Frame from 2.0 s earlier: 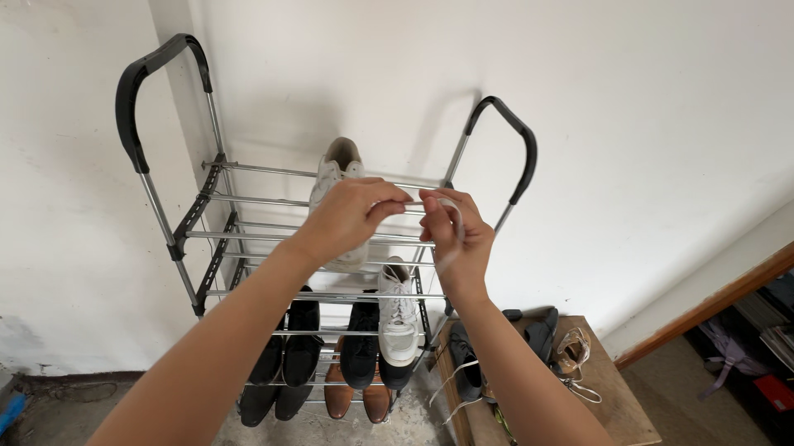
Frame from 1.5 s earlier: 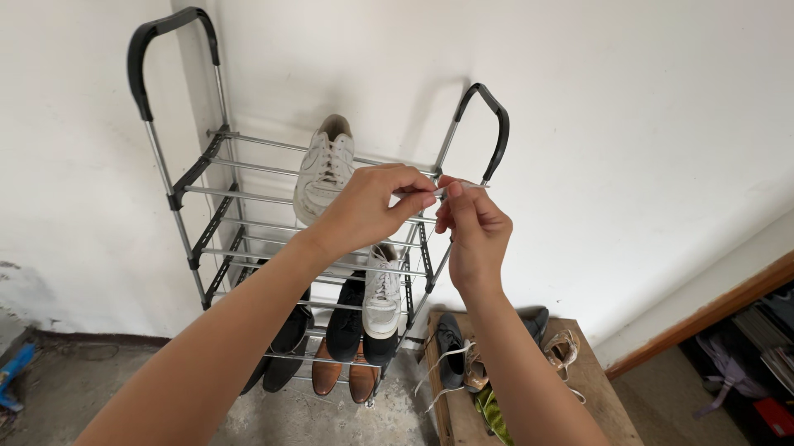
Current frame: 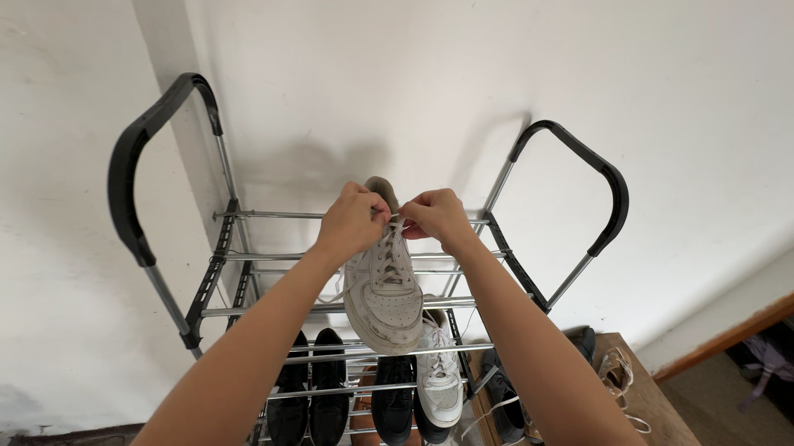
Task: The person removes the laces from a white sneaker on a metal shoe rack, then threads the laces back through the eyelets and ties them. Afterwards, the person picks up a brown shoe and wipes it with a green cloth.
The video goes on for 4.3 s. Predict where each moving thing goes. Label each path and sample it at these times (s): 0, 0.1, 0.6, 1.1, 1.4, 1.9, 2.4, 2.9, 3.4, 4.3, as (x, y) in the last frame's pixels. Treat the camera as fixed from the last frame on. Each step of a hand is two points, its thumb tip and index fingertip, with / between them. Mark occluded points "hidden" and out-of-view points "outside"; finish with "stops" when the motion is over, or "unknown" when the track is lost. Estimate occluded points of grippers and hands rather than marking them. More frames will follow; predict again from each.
white shoelace: (392, 230) (394, 229) (398, 233) (402, 232) (405, 223) (392, 232) (387, 235) (390, 236) (394, 239) (405, 217)
left hand: (385, 216)/(386, 219) (381, 218)/(384, 221) (388, 220)/(389, 223) (398, 221)/(398, 220) (395, 203)/(387, 225) (366, 191)/(373, 199) (371, 234)/(364, 229) (338, 231)/(346, 224) (358, 229)/(351, 243) (410, 162)/(409, 189)
right hand: (405, 209)/(404, 213) (406, 209)/(403, 212) (418, 223)/(410, 219) (413, 224)/(410, 217) (437, 205)/(429, 210) (486, 226)/(490, 223) (404, 226)/(409, 229) (432, 226)/(436, 225) (459, 220)/(436, 205) (418, 231)/(400, 238)

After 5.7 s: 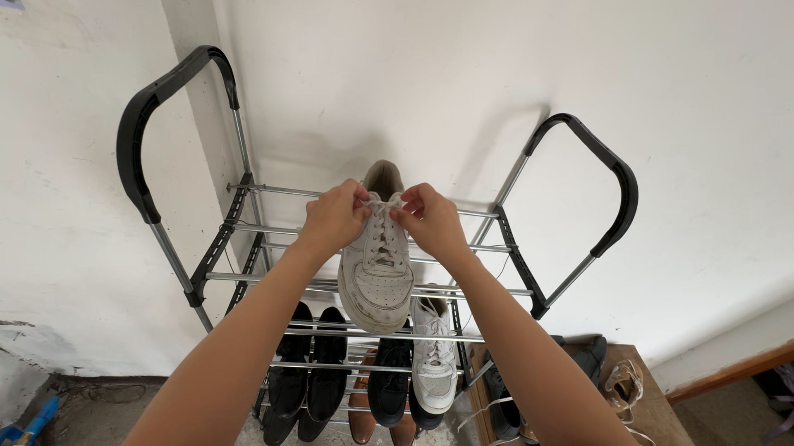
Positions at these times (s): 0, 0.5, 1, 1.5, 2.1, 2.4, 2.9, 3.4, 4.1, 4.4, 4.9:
white sneaker: (377, 251) (377, 251) (377, 251) (377, 251) (377, 251) (377, 251) (377, 251) (396, 238) (402, 435) outside (409, 363)
white shoelace: (382, 208) (386, 214) (386, 190) (392, 191) (392, 204) (385, 200) (386, 211) (407, 336) stops
left hand: (370, 210)/(363, 199) (350, 197)/(350, 204) (373, 159)/(386, 157) (382, 180)/(369, 168) (375, 174)/(371, 160) (375, 179)/(382, 187) (324, 186)/(324, 172) (389, 257)/(345, 233) outside/(344, 419) outside outside/(332, 431)
right hand: (392, 213)/(405, 204) (418, 210)/(419, 212) (415, 167)/(399, 166) (396, 182)/(383, 187) (393, 191)/(385, 181) (383, 190)/(386, 184) (418, 222)/(429, 223) (407, 273)/(438, 256) (455, 432)/(470, 420) outside (423, 390)/(434, 395)

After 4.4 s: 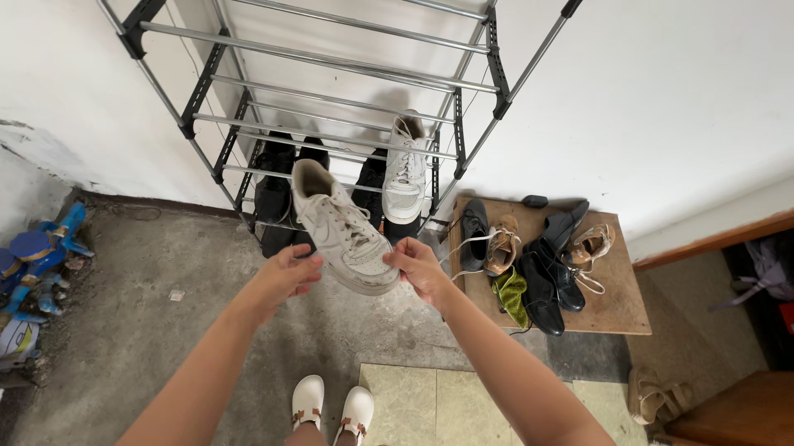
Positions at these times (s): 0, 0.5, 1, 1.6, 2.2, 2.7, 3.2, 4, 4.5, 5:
white sneaker: (341, 230) (363, 176) (364, 154) (370, 166) stops
green cloth: (510, 295) (510, 295) (510, 295) (510, 295) (510, 295) (510, 295) (502, 269) (498, 261) (528, 261) (534, 288)
left hand: (320, 257)/(305, 247) (297, 237)/(292, 230) (298, 207)/(293, 200) (346, 219)/(344, 214) (432, 272)/(426, 266) (464, 296)/(452, 286) (460, 284)/(449, 273) (499, 276)/(489, 253) (509, 262)/(498, 258) (481, 259)/(472, 247)
right hand: (385, 256)/(400, 254) (379, 213)/(389, 219) (378, 183)/(384, 193) (366, 212)/(378, 205) (516, 292)/(513, 290) (526, 298)/(528, 291) (497, 287)/(496, 275) (514, 272)/(511, 266) (556, 246)/(555, 240) (534, 268)/(527, 254)

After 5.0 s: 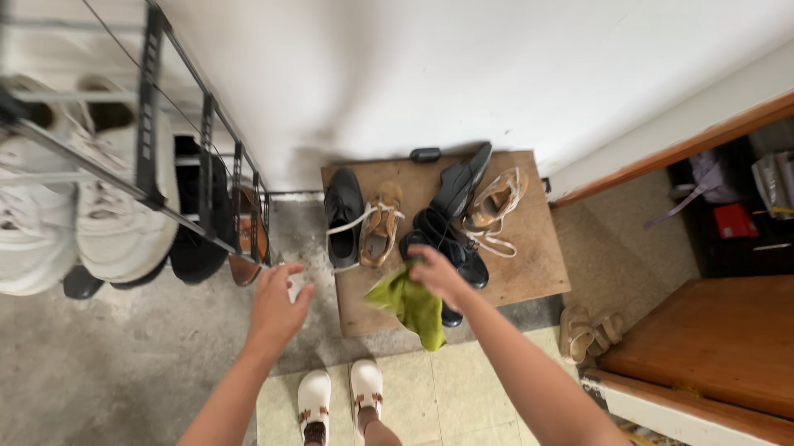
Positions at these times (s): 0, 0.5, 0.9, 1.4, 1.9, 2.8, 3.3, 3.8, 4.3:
brown shoe with white laces: (381, 225) (397, 213) (397, 232) (308, 293) (106, 401) (86, 285) outside outside outside
green cloth: (411, 301) (413, 262) (409, 280) (383, 416) outside outside outside hidden outside
left hand: (312, 285)/(301, 266) (313, 306)/(294, 286) (337, 300)/(321, 278) (297, 290)/(272, 257) (75, 365)/(88, 338) (64, 349)/(100, 333) outside outside outside
right hand: (410, 273)/(407, 250) (381, 271)/(393, 249) (398, 254)/(412, 240) (321, 380)/(346, 344) outside/(178, 366) (129, 364)/(170, 294) (55, 406)/(75, 311) unknown

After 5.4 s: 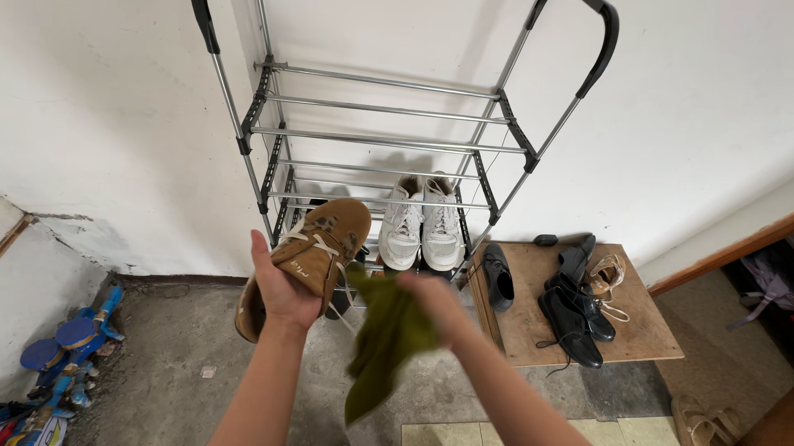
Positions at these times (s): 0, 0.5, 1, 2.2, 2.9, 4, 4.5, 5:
brown shoe with white laces: (310, 260) (359, 279) (377, 264) (373, 271) (372, 239) (317, 247) (300, 322) (283, 336)
green cloth: (385, 334) (402, 243) (432, 207) (433, 251) (416, 207) (352, 259) (334, 269) (316, 261)
left hand: (251, 237)/(311, 224) (329, 234)/(389, 245) (343, 224)/(408, 228) (388, 247)/(420, 237) (323, 228)/(374, 215) (255, 264)/(290, 236) (244, 314)/(292, 294) (234, 317)/(289, 297)
right hand: (401, 274)/(390, 288) (398, 256)/(403, 236) (426, 239)/(430, 218) (439, 208)/(431, 201) (406, 242)/(407, 215) (339, 289)/(331, 263) (308, 295)/(313, 274) (286, 283)/(297, 274)

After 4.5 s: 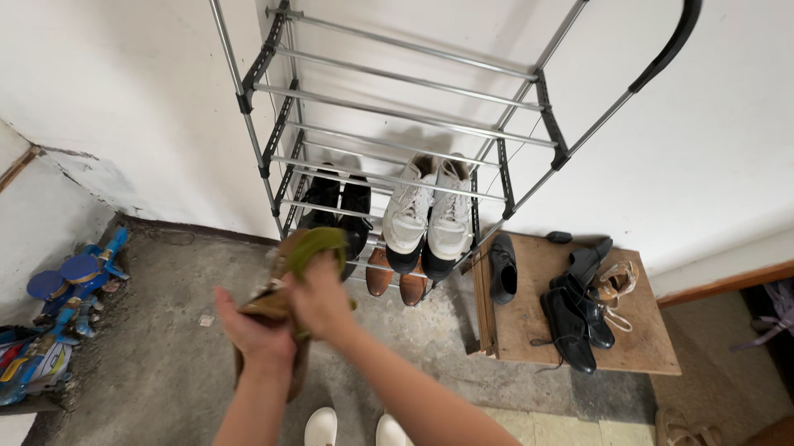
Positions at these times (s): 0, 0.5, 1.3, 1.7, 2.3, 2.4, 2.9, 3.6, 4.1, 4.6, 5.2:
brown shoe with white laces: (275, 304) (256, 316) (299, 277) (330, 305) (351, 330) (360, 324) (336, 290) (295, 252) (300, 291) (311, 225) (390, 284)
green cloth: (318, 251) (299, 241) (345, 250) (399, 263) (401, 269) (413, 258) (383, 293) (335, 238) (335, 242) (347, 275) (418, 264)
left hand: (215, 290)/(271, 272) (203, 292)/(268, 275) (271, 246)/(331, 239) (332, 254)/(382, 253) (368, 287)/(405, 277) (363, 288)/(402, 276) (288, 269)/(345, 255) (319, 278)/(310, 255) (301, 271)/(330, 255) (286, 243)/(323, 227) (375, 265)/(406, 254)
right hand: (285, 277)/(295, 254) (264, 262)/(279, 251) (320, 273)/(322, 258) (381, 239)/(387, 229) (402, 255)/(398, 245) (427, 245)/(415, 236) (354, 322)/(358, 290) (331, 269)/(316, 251) (320, 273)/(313, 253) (338, 317)/(335, 272) (406, 227)/(417, 196)

